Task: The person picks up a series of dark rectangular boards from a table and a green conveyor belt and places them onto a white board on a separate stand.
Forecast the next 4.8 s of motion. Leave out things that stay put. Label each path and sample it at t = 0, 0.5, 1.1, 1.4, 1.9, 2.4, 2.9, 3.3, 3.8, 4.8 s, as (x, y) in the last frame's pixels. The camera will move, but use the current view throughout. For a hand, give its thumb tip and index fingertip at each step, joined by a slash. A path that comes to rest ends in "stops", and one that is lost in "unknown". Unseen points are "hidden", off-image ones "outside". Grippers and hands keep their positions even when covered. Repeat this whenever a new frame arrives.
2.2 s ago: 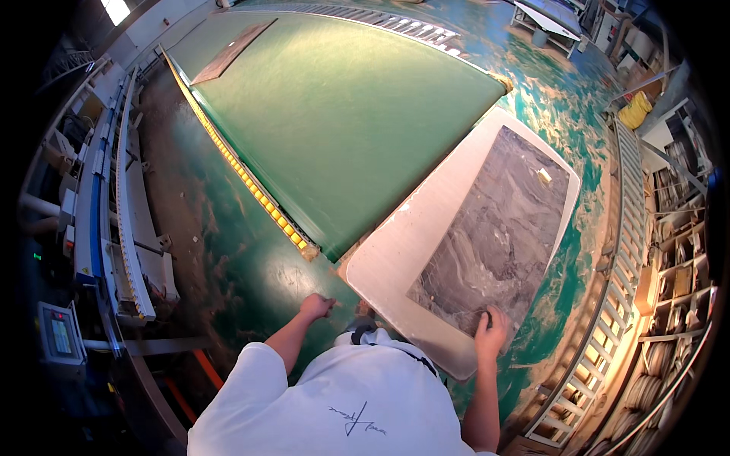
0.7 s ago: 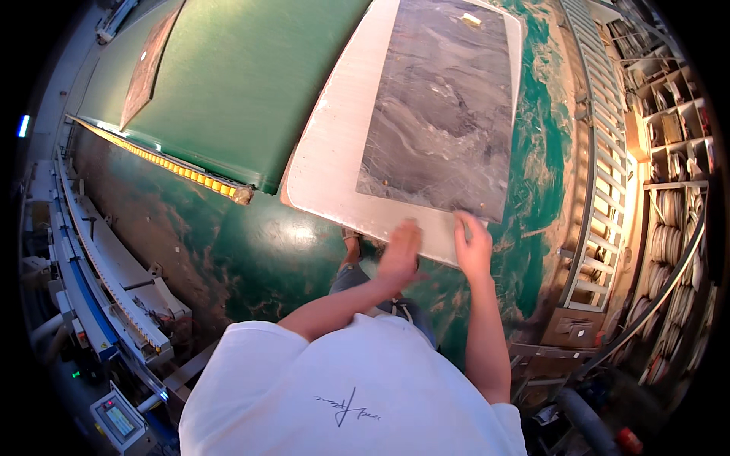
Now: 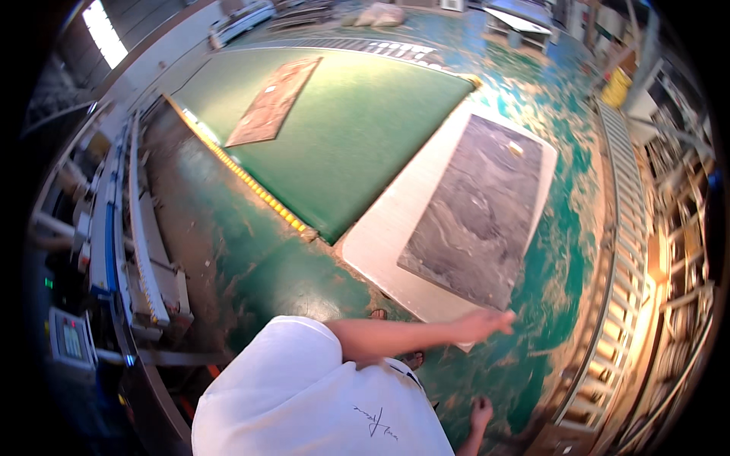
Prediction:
reddish-brown marbled board: (274, 100) (274, 100) (274, 100) (274, 100) (330, 121) (422, 176) (471, 222) (476, 205) (459, 191) (420, 179)
left hand: (509, 315)/(504, 331) (317, 218)/(313, 207) (300, 202)/(301, 200) (301, 204)/(302, 201) (306, 203)/(302, 195) (367, 278)/(369, 280) (371, 295)/(370, 294) (395, 288)/(391, 290) (402, 274)/(398, 260) (405, 277)/(403, 260)
right hand: (477, 398)/(482, 395) (419, 286)/(419, 284) (371, 215)/(375, 217) (372, 206)/(379, 208) (400, 205)/(403, 214) (477, 291)/(477, 298) (460, 357)/(455, 363) (487, 344)/(480, 350) (494, 326)/(488, 330) (499, 328)/(492, 332)

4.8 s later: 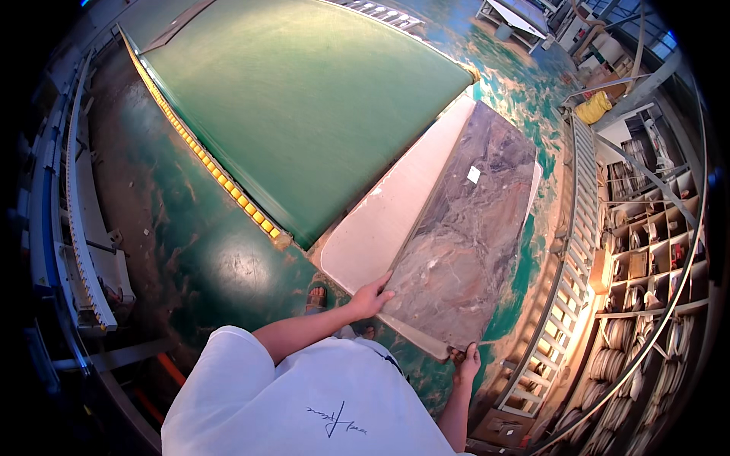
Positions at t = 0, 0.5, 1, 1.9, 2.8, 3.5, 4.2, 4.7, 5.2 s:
reddish-brown marbled board: (465, 228) (465, 228) (465, 227) (464, 225) (466, 225) (467, 223) (474, 208) stops
grey-brown marbled long board: (178, 25) (178, 25) (178, 25) (178, 25) (178, 25) (178, 25) (178, 25) (236, 87) (294, 111)
left hand: (392, 293)/(388, 271) (393, 293)/(390, 271) (395, 289)/(391, 272) (398, 282)/(392, 276) (398, 284)/(392, 274) (398, 285)/(392, 272) (279, 203)/(269, 183) (269, 196)/(268, 188) (302, 208)/(298, 205)
right hand: (474, 343)/(467, 345) (476, 344)/(469, 342) (476, 338)/(483, 336) (485, 313)/(483, 314) (486, 314)/(482, 315) (488, 314)/(483, 316) (391, 234)/(393, 229) (369, 195)/(370, 199) (437, 229)/(434, 233)

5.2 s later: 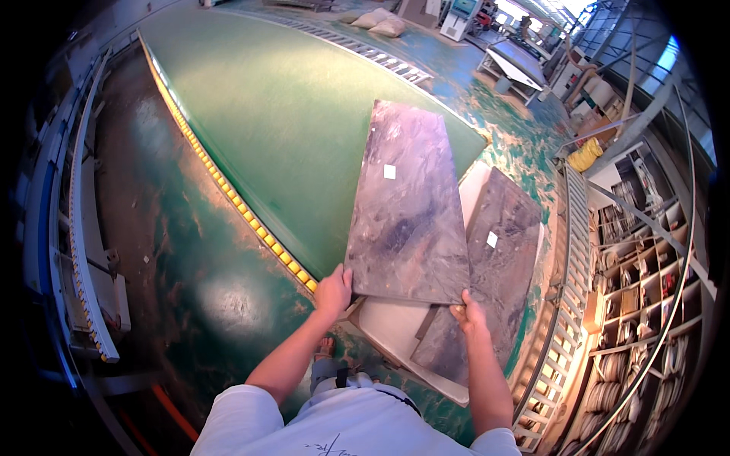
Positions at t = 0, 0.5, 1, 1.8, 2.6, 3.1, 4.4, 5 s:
grey-brown marbled long board: (408, 205) (528, 321) (534, 313) (535, 311) (510, 303) (504, 295) (489, 287) (489, 287)
left hand: (350, 273)/(342, 268) (376, 374)/(371, 363) (383, 360)/(378, 352) (433, 355)/(424, 350) (422, 344)/(413, 331) (418, 348)/(411, 334) (367, 366)/(362, 357) outside
right hand: (464, 292)/(460, 294) (472, 404)/(465, 407) (454, 417)/(449, 417) (493, 393)/(499, 394) (484, 391)/(490, 386) (485, 389)/(491, 385) (469, 383)/(463, 377) (354, 408)/(356, 407)

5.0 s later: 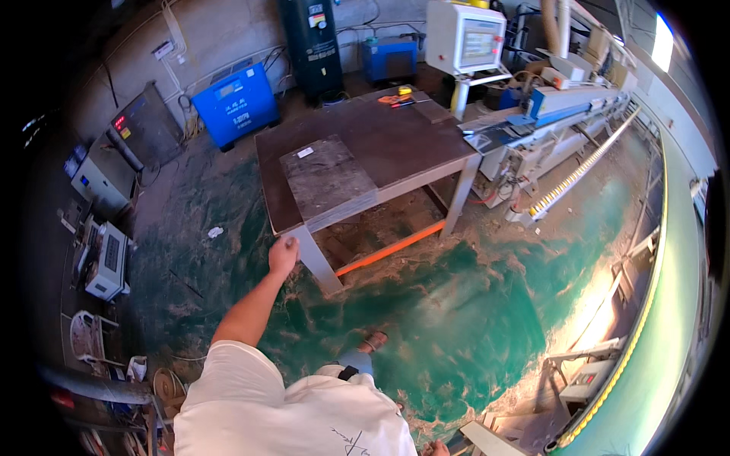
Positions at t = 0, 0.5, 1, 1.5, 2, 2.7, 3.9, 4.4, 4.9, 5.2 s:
small dark grey marbled board: (327, 178) (321, 194) (342, 198) (373, 289) (406, 453) outside outside outside outside outside
left hand: (297, 241)/(294, 242) (307, 154)/(301, 160) (318, 159)/(315, 171) (360, 233)/(363, 249) (407, 398)/(406, 409) outside outside outside outside outside
right hand: (436, 441)/(432, 441) (346, 256)/(350, 259) (349, 220)/(359, 232) (379, 313)/(382, 322) outside unknown

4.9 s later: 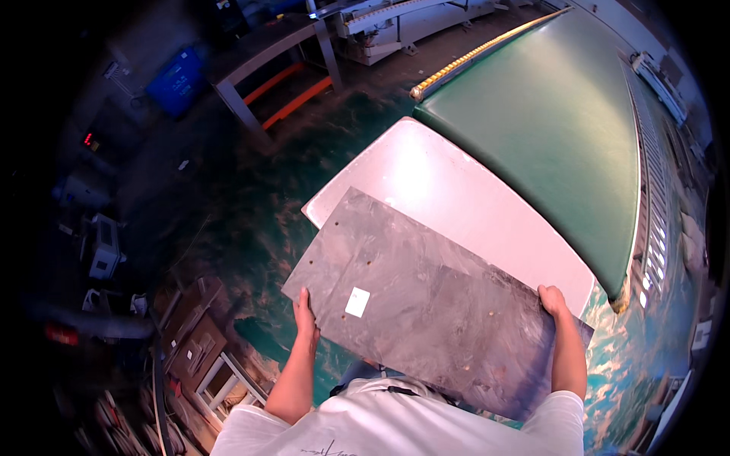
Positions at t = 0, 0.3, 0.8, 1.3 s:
grey-brown marbled long board: (439, 306) (440, 337) (428, 335) (465, 346)
small dark grey marbled board: (405, 321) (403, 363) (399, 368) (401, 341)
left hand: (302, 289)/(308, 287) (300, 325)/(322, 321) (295, 327)/(320, 317) (297, 334)/(314, 323)
right hand: (541, 286)/(544, 297) (543, 323)/(544, 330) (524, 323)/(528, 326) (524, 316)/(521, 313)

